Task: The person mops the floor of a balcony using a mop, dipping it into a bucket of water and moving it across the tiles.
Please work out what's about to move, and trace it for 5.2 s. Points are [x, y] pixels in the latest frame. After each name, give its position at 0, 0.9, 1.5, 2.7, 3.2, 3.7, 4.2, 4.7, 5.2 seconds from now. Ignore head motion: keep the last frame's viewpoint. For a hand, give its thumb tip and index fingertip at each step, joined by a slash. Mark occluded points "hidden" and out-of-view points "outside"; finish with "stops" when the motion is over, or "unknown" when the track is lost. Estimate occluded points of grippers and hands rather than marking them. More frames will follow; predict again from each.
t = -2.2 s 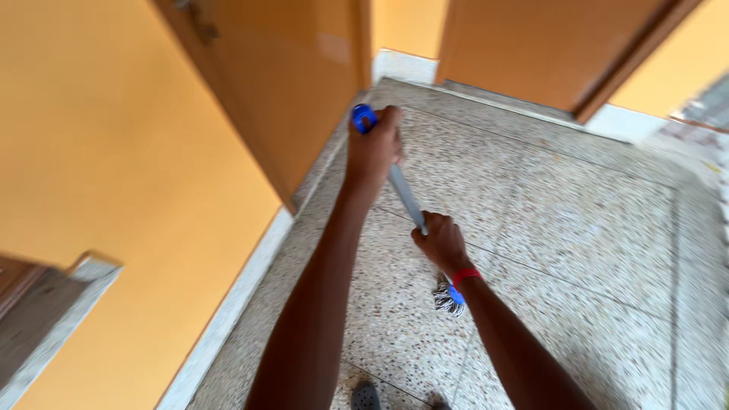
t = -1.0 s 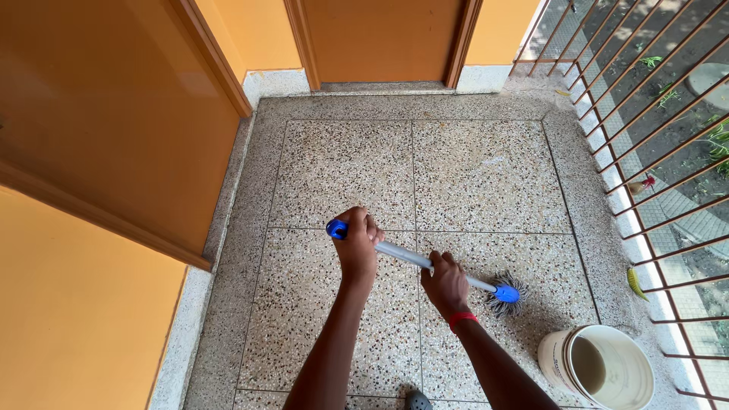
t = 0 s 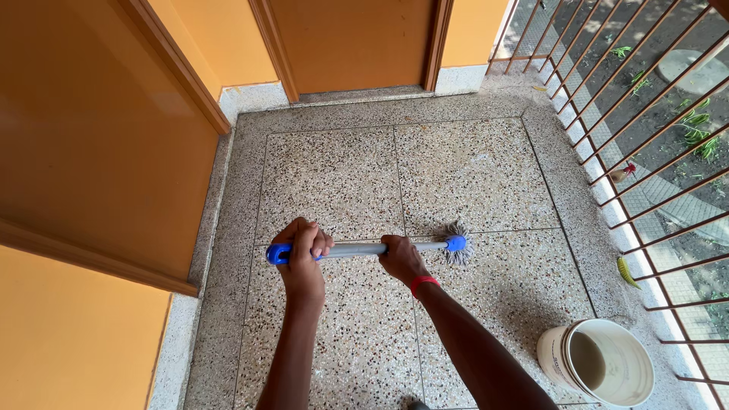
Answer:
string mop with grey and blue handle: [374, 248] [460, 307] [460, 319] [509, 286] [565, 324] [580, 319] [580, 361] [505, 288] [363, 235]
left hand: [315, 224]/[312, 249] [399, 252]/[393, 269] [400, 255]/[392, 271] [474, 246]/[464, 262] [545, 273]/[530, 285] [569, 303]/[556, 319] [557, 305]/[543, 316] [466, 252]/[455, 267] [327, 162]/[317, 186]
right hand: [383, 249]/[383, 251] [462, 309]/[460, 310] [460, 325]/[458, 324] [505, 289]/[502, 292] [552, 327]/[550, 332] [567, 315]/[566, 319] [568, 360]/[565, 364] [502, 289]/[500, 294] [366, 244]/[364, 244]

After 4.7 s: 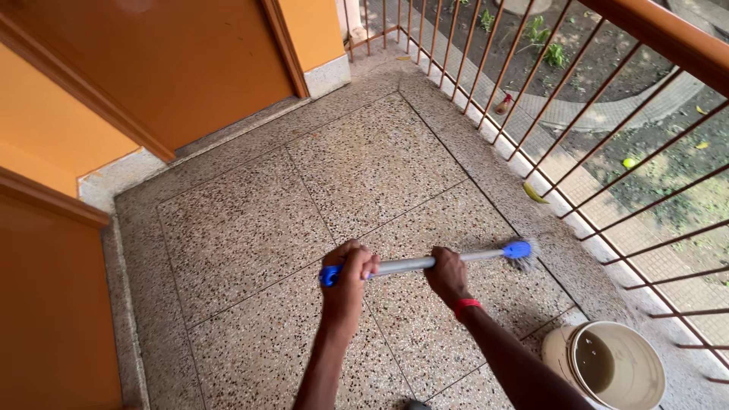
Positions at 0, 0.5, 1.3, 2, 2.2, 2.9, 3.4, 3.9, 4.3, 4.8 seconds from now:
string mop with grey and blue handle: [425, 263] [257, 283] [383, 294] [378, 272] [326, 274] [256, 279] [266, 280] [290, 304] [268, 323] [262, 334]
left hand: [365, 253]/[359, 272] [147, 242]/[141, 274] [306, 270]/[302, 286] [337, 305]/[341, 324] [274, 304]/[281, 326] [191, 202]/[188, 252] [203, 200]/[206, 247] [248, 224]/[244, 265] [191, 246]/[195, 293] [163, 257]/[173, 306]
right hand: [431, 260]/[432, 265] [281, 282]/[280, 283] [394, 291]/[395, 294] [385, 258]/[387, 258] [337, 261]/[341, 261] [264, 282]/[272, 275] [274, 279]/[289, 278] [300, 296]/[313, 290] [283, 307]/[298, 307] [276, 321]/[293, 319]

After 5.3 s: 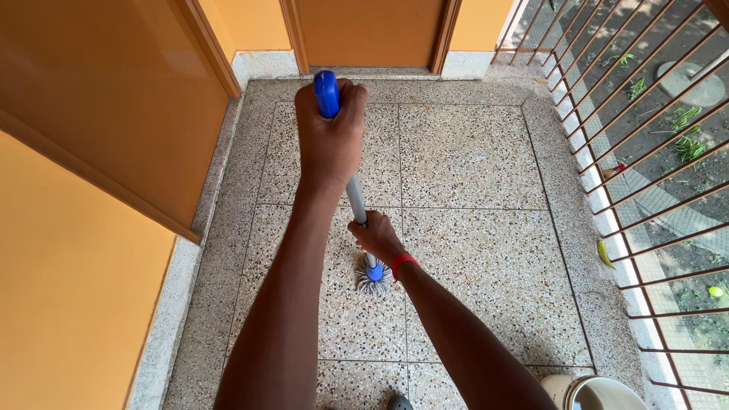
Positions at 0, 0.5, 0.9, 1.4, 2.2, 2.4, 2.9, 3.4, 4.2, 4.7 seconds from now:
string mop with grey and blue handle: [359, 213] [403, 231] [378, 234] [311, 240] [365, 234] [361, 233] [294, 237] [272, 242] [343, 238] [302, 221]
left hand: [363, 85]/[350, 122] [396, 131]/[380, 161] [396, 197]/[382, 228] [367, 159]/[354, 188] [325, 166]/[313, 192] [307, 180]/[298, 207] [291, 175]/[277, 213] [323, 186]/[302, 213] [295, 200]/[288, 226] [300, 188]/[288, 220]
right hand: [351, 223]/[358, 233] [402, 245]/[406, 251] [380, 235]/[387, 227] [310, 254]/[312, 246] [375, 245]/[379, 237] [367, 241]/[374, 234] [293, 237]/[301, 230] [281, 247]/[280, 245] [356, 237]/[354, 231] [292, 234]/[291, 229]

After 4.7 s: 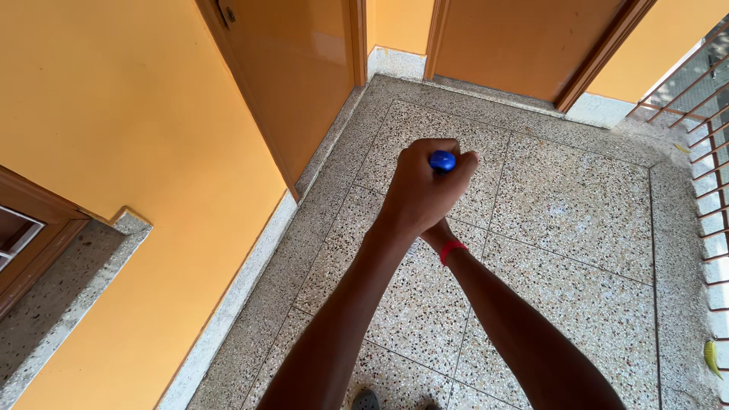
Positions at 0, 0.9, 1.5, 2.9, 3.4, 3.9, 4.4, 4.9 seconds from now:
string mop with grey and blue handle: [431, 199] [402, 218] [408, 227] [384, 225] [391, 234] [358, 203] [368, 214] [403, 250]
left hand: [473, 160]/[450, 186] [428, 125]/[410, 161] [402, 147]/[392, 177] [352, 124]/[347, 148] [352, 157]/[346, 182] [363, 158]/[360, 194] [333, 139]/[332, 170] [346, 183]/[338, 210]
right hand: [401, 213]/[400, 208] [398, 228]/[406, 235] [410, 236]/[412, 236] [378, 234]/[391, 240] [388, 237]/[392, 245] [355, 207]/[359, 206] [368, 225]/[375, 232] [402, 257]/[405, 260]

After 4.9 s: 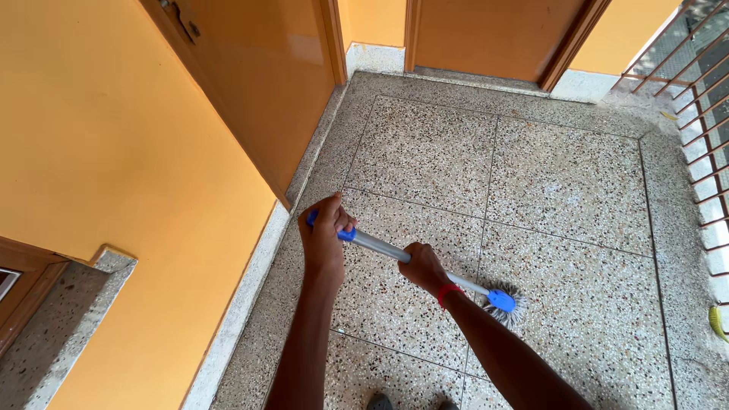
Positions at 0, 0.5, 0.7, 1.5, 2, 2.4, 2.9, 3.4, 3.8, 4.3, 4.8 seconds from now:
string mop with grey and blue handle: [402, 256] [377, 230] [361, 229] [368, 226] [399, 241] [369, 240] [314, 246] [349, 234] [366, 234] [358, 202] [284, 243]
left hand: [338, 195]/[333, 225] [369, 186]/[368, 222] [413, 195]/[411, 229] [361, 123]/[358, 171] [358, 168]/[356, 203] [374, 150]/[367, 198] [366, 196]/[354, 228] [366, 132]/[353, 179] [342, 140]/[334, 183] [374, 169]/[373, 199] [322, 173]/[319, 203]
right hand: [401, 260]/[404, 263] [364, 235]/[369, 239] [350, 237]/[353, 242] [359, 243]/[369, 244] [397, 250]/[404, 252] [354, 241]/[362, 244] [318, 238]/[313, 239] [345, 241]/[355, 249] [372, 240]/[380, 246] [348, 215]/[349, 202] [287, 248]/[289, 249]

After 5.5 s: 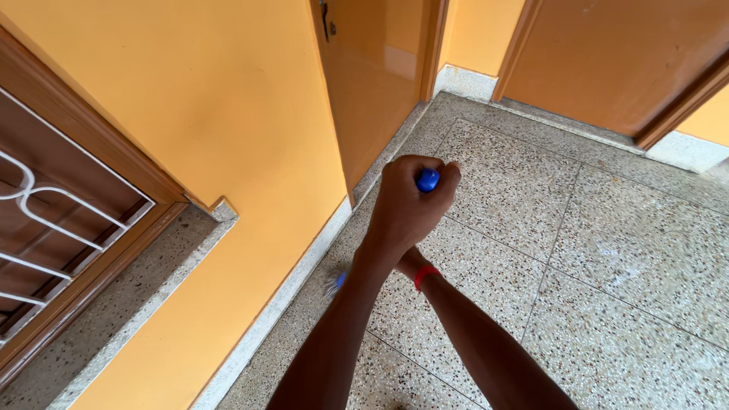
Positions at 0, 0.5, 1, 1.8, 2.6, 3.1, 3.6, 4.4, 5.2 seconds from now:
string mop with grey and blue handle: [376, 239] [462, 232] [498, 250] [454, 234] [544, 243] [609, 274] [632, 289] [669, 304] [689, 329]
left hand: [455, 167]/[444, 197] [511, 135]/[492, 174] [523, 171]/[512, 205] [563, 216]/[539, 242] [617, 155]/[593, 190] [713, 189]/[676, 224] outside outside outside
right hand: [365, 249]/[370, 248] [445, 242]/[453, 247] [487, 260]/[487, 258] [431, 233]/[438, 240] [518, 258]/[528, 263] [569, 278]/[578, 283] [579, 283]/[587, 283] [591, 302]/[597, 286] [600, 319]/[600, 307]

